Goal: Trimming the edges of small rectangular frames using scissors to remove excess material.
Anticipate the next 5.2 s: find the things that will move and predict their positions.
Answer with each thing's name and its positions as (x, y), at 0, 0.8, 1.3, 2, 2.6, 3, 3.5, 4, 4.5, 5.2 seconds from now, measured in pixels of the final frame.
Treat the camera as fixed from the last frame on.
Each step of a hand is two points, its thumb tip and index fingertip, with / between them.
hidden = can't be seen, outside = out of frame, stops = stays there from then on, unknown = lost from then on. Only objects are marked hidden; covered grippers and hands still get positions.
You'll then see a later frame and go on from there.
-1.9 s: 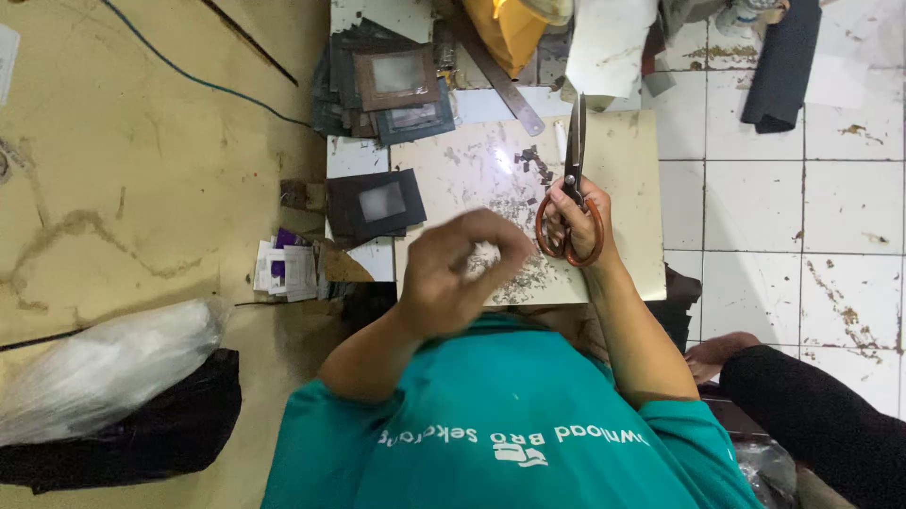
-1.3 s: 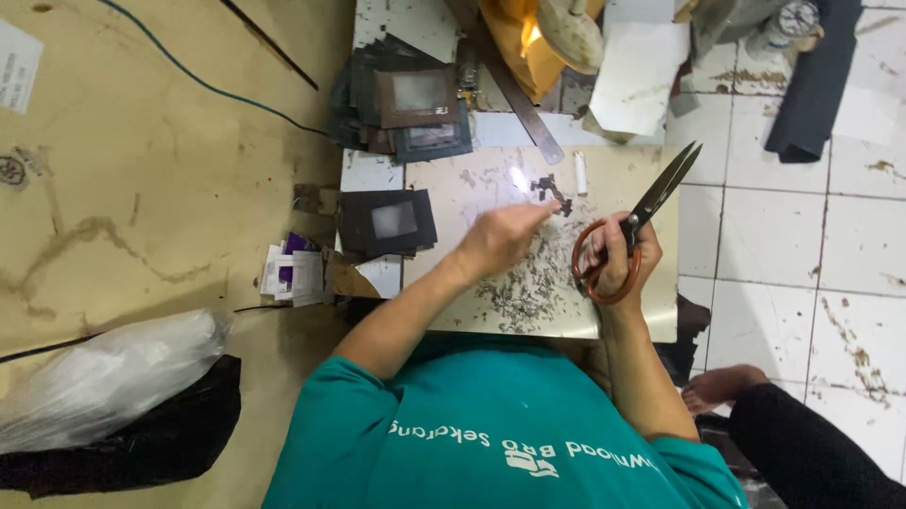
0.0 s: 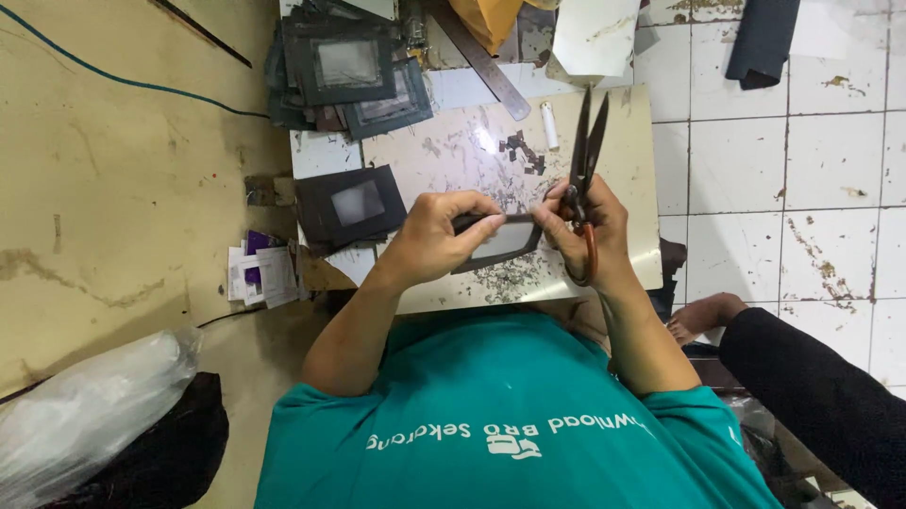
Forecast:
large scissors with orange-brown handles: (579, 191) (604, 180) (609, 174) (638, 173) (517, 275) (516, 273) (512, 262) (534, 194) (555, 215) (544, 272)
brown leather frame with clear window: (500, 240) (522, 235) (521, 230) (508, 208) (520, 209) (515, 206) (506, 207) (482, 251) (477, 270) (489, 263)
left hand: (497, 226)/(504, 219) (483, 212)/(489, 214) (475, 210)/(481, 214) (477, 198)/(480, 182) (475, 196)/(481, 186) (473, 195)/(480, 185) (472, 191)/(481, 183) (490, 215)/(498, 182) (485, 236)/(494, 208) (494, 231)/(504, 206)
right hand: (536, 205)/(553, 191) (559, 190)/(579, 179) (553, 190)/(576, 174) (594, 174)/(602, 175) (532, 278)/(497, 293) (523, 274)/(492, 291) (526, 260)/(498, 286) (504, 210)/(515, 194) (528, 229)/(532, 221) (525, 270)/(521, 274)

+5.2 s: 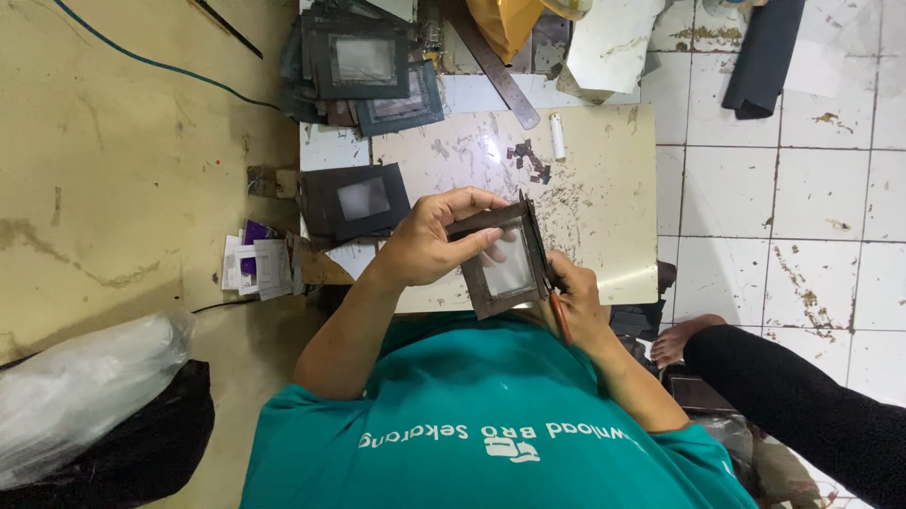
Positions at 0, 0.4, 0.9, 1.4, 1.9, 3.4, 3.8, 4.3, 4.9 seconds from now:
large scissors with orange-brown handles: (546, 277) (545, 275) (588, 246) (611, 215) (616, 202) (525, 273) (589, 228) (538, 229) (535, 269)
brown leather frame with clear window: (503, 260) (500, 259) (522, 235) (538, 227) (536, 220) (529, 205) (509, 238) (485, 252) (486, 256)
left hand: (502, 233)/(513, 209) (499, 232)/(512, 210) (500, 214)/(500, 197) (486, 202)/(491, 195) (485, 200)/(490, 196) (484, 202)/(495, 194) (486, 216)/(502, 214) (495, 224)/(507, 214) (493, 222)/(504, 192)
right hand: (527, 274)/(523, 278) (531, 275)/(528, 283) (594, 253)/(555, 244) (577, 219)/(583, 214) (580, 205)/(586, 201) (548, 273)/(506, 294) (546, 237)/(557, 216) (512, 235)/(513, 241) (520, 271)/(517, 277)

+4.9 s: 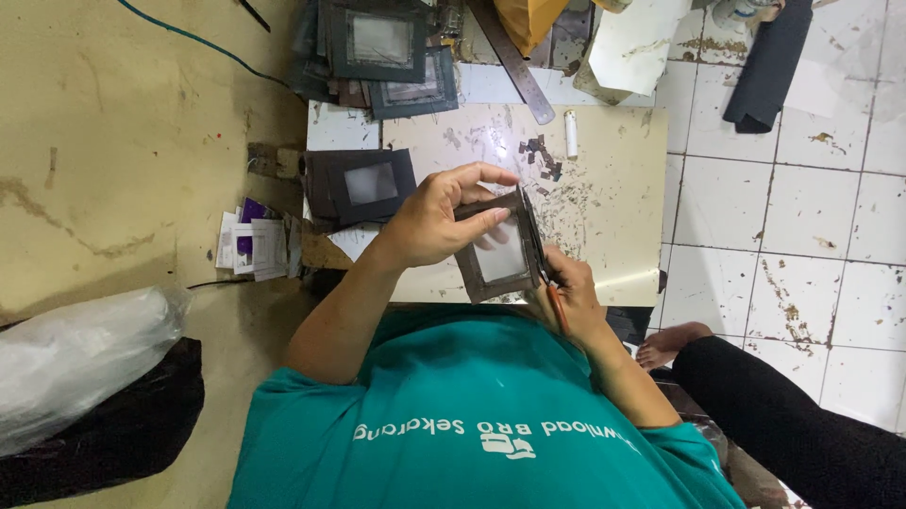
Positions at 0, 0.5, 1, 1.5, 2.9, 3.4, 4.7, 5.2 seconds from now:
large scissors with orange-brown handles: (542, 267) (543, 271) (543, 272) (543, 274) (580, 220) (601, 245) (597, 229) (587, 207)
brown leather frame with clear window: (497, 250) (496, 252) (496, 252) (499, 252) (515, 248) (523, 239) (520, 228) (513, 247)
left hand: (507, 217)/(519, 187) (505, 218)/(521, 200) (504, 220)/(520, 199) (505, 221)/(521, 200) (526, 225)/(537, 216) (529, 211)/(536, 203) (525, 209)/(526, 202) (526, 226)/(536, 215)
right hand: (526, 268)/(523, 274) (526, 272)/(525, 279) (527, 272)/(528, 286) (524, 275)/(523, 281) (549, 227)/(555, 232) (597, 252)/(608, 230) (558, 236)/(575, 218) (547, 199)/(565, 194)

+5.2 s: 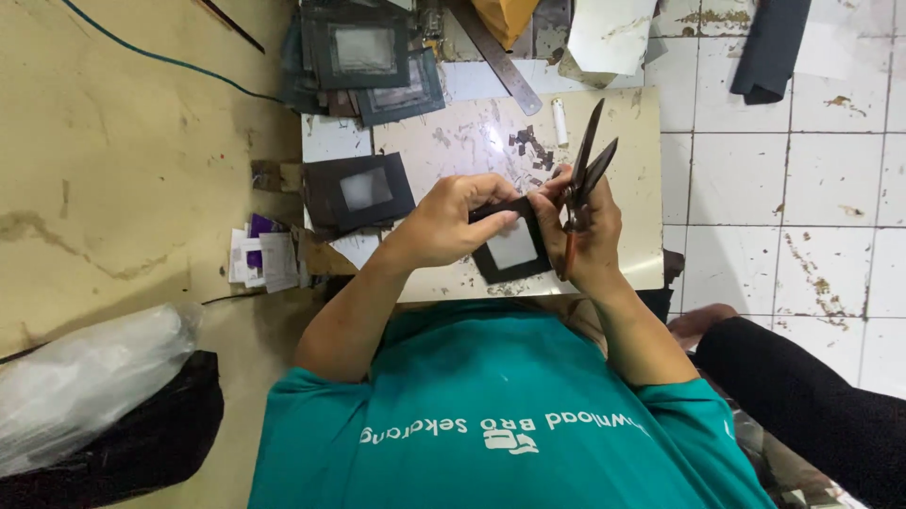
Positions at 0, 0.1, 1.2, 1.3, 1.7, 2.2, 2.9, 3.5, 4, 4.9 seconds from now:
large scissors with orange-brown handles: (576, 195) (590, 190) (549, 270) (548, 270) (549, 268) (576, 221) (553, 210) (551, 211) (571, 199) (606, 194)
brown leather frame with clear window: (510, 242) (509, 251) (501, 254) (501, 254) (503, 252) (380, 173) (364, 186) stops
dark green leather frame with clear window: (364, 48) (364, 48) (364, 48) (364, 48) (364, 48) (364, 48) (364, 48) (377, 71) (499, 230) (534, 234)
left hand: (515, 220)/(524, 208) (511, 218)/(525, 204) (499, 221)/(521, 197) (499, 222)/(520, 198) (500, 220)/(520, 193) (340, 158)/(342, 149) (366, 46)/(353, 4) (379, 54)/(367, 39) (499, 205)/(502, 200) (492, 208)/(497, 218)
right hand: (536, 191)/(552, 185) (547, 191)/(562, 183) (525, 266)/(526, 278) (523, 265)/(525, 277) (533, 264)/(529, 279) (561, 222)/(557, 243) (542, 217)/(528, 225) (537, 219)/(523, 224) (534, 213)/(547, 198) (575, 200)/(580, 194)

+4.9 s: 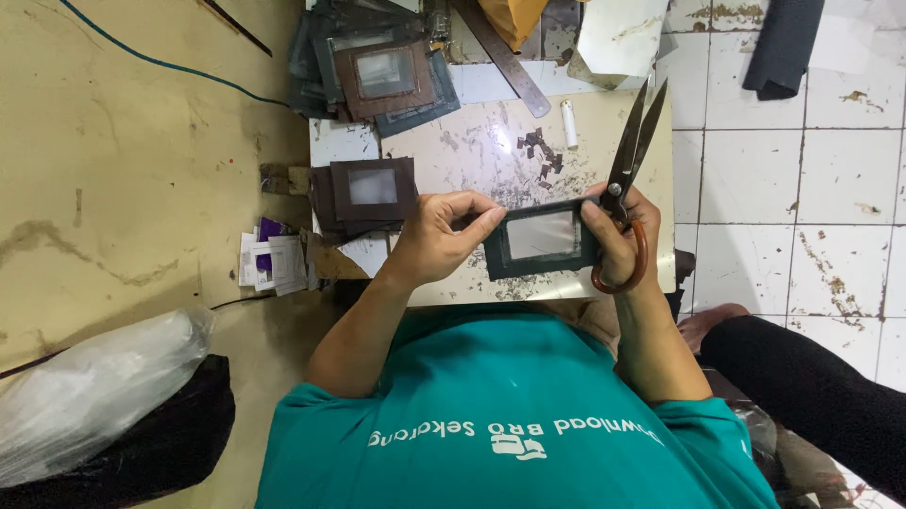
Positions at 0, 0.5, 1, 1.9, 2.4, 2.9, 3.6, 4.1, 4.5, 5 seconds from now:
large scissors with orange-brown handles: (616, 194) (618, 194) (611, 200) (608, 194) (605, 194) (617, 183) (684, 164) (542, 273) (535, 269) (535, 263)
dark green leather frame with clear window: (542, 236) (546, 241) (539, 246) (536, 247) (534, 247) (545, 236) (547, 206) (553, 200) stops
left hand: (500, 209)/(504, 219) (499, 214)/(505, 225) (504, 223)/(507, 232) (492, 217)/(494, 235) (490, 226)/(491, 234) (514, 218)/(519, 200) (494, 187)/(498, 174) (501, 187)/(507, 174) stops
right hand: (584, 200)/(589, 194) (582, 197)/(589, 198) (573, 205)/(579, 203) (574, 200)/(578, 199) (570, 200)/(575, 200) (578, 190)/(584, 190) (652, 165)/(643, 174) (555, 279)/(520, 288) (545, 269)/(512, 282) (542, 268)/(516, 287)

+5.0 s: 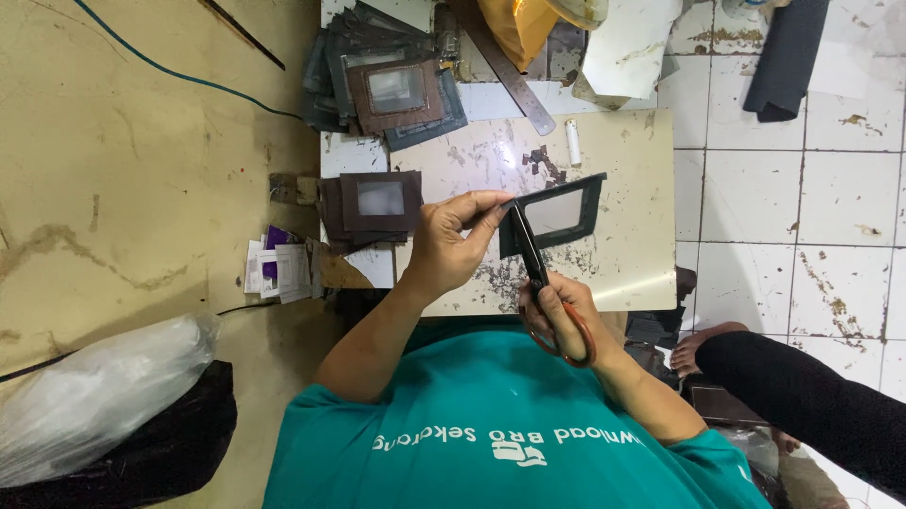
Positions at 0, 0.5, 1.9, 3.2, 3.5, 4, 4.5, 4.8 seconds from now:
large scissors with orange-brown handles: (537, 277) (588, 233) (564, 288) (584, 262) (584, 254) (563, 299) stops
dark green leather frame with clear window: (553, 215) (534, 245) (520, 272) (520, 257) (510, 272) (514, 281) stops
left hand: (507, 201)/(515, 196) (501, 216)/(511, 189) (522, 241)/(531, 223) (520, 218)/(519, 215) (514, 232)/(520, 230) (521, 242)/(528, 240) stops
right hand: (543, 283)/(518, 300) (547, 243)/(560, 228) (542, 282)/(540, 289) (556, 268)/(560, 269) (573, 260)/(559, 266) (533, 290)/(537, 293) (537, 291)/(537, 290) (540, 287)/(536, 292)

